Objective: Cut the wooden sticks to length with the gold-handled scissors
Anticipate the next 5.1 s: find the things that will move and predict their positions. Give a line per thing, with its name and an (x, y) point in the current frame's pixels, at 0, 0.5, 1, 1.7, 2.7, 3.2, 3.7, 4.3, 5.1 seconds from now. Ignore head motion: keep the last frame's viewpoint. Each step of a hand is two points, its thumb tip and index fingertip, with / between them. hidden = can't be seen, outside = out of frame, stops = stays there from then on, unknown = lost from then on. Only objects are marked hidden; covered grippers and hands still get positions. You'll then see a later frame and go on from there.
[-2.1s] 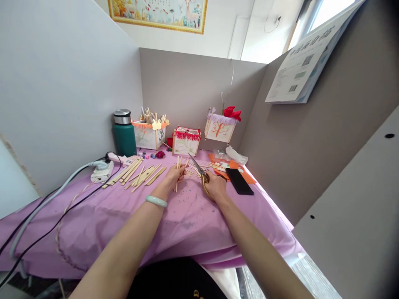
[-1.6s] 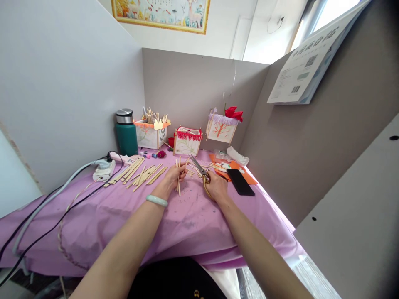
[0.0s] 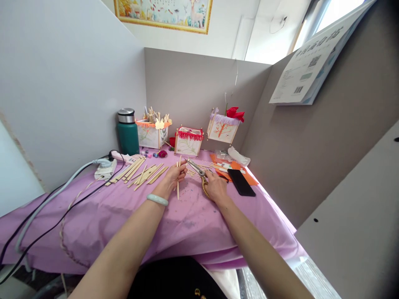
left hand: (188, 166)/(188, 162) (188, 166)/(188, 161) (188, 166)/(187, 164) (188, 166)/(187, 164) (189, 168)/(192, 162) (188, 164)/(189, 164) (180, 159)/(179, 161) (170, 157)/(173, 158) (170, 157)/(171, 157)

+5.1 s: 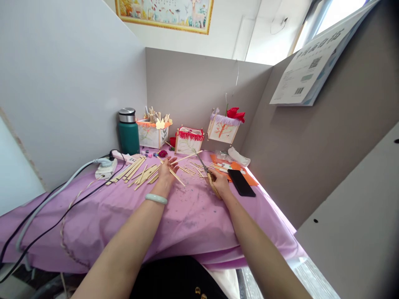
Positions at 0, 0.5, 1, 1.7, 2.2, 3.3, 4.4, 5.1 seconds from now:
left hand: (170, 157)/(172, 157) (193, 165)/(195, 165) (192, 162)/(189, 165) (190, 169)/(191, 163) (189, 169)/(191, 163) (190, 169)/(191, 163) (187, 166)/(189, 167) (190, 166)/(191, 165)

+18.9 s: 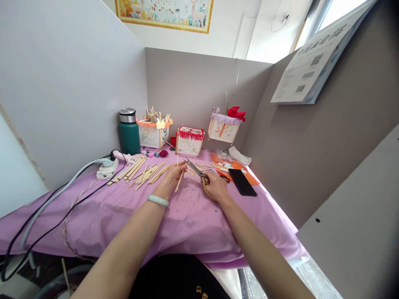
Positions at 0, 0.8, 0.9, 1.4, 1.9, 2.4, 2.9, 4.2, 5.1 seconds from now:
pair of thin wooden sticks: (180, 174) (180, 175) (179, 175) (179, 174) (179, 174) (178, 174) (180, 174) (179, 172) (182, 162)
left hand: (190, 165)/(187, 166) (192, 165)/(189, 168) (191, 163)/(189, 167) (190, 164)/(186, 168) (189, 164)/(186, 167) (189, 164)/(186, 168) (189, 165)/(189, 163) (190, 165)/(187, 170) (188, 156)/(189, 162)

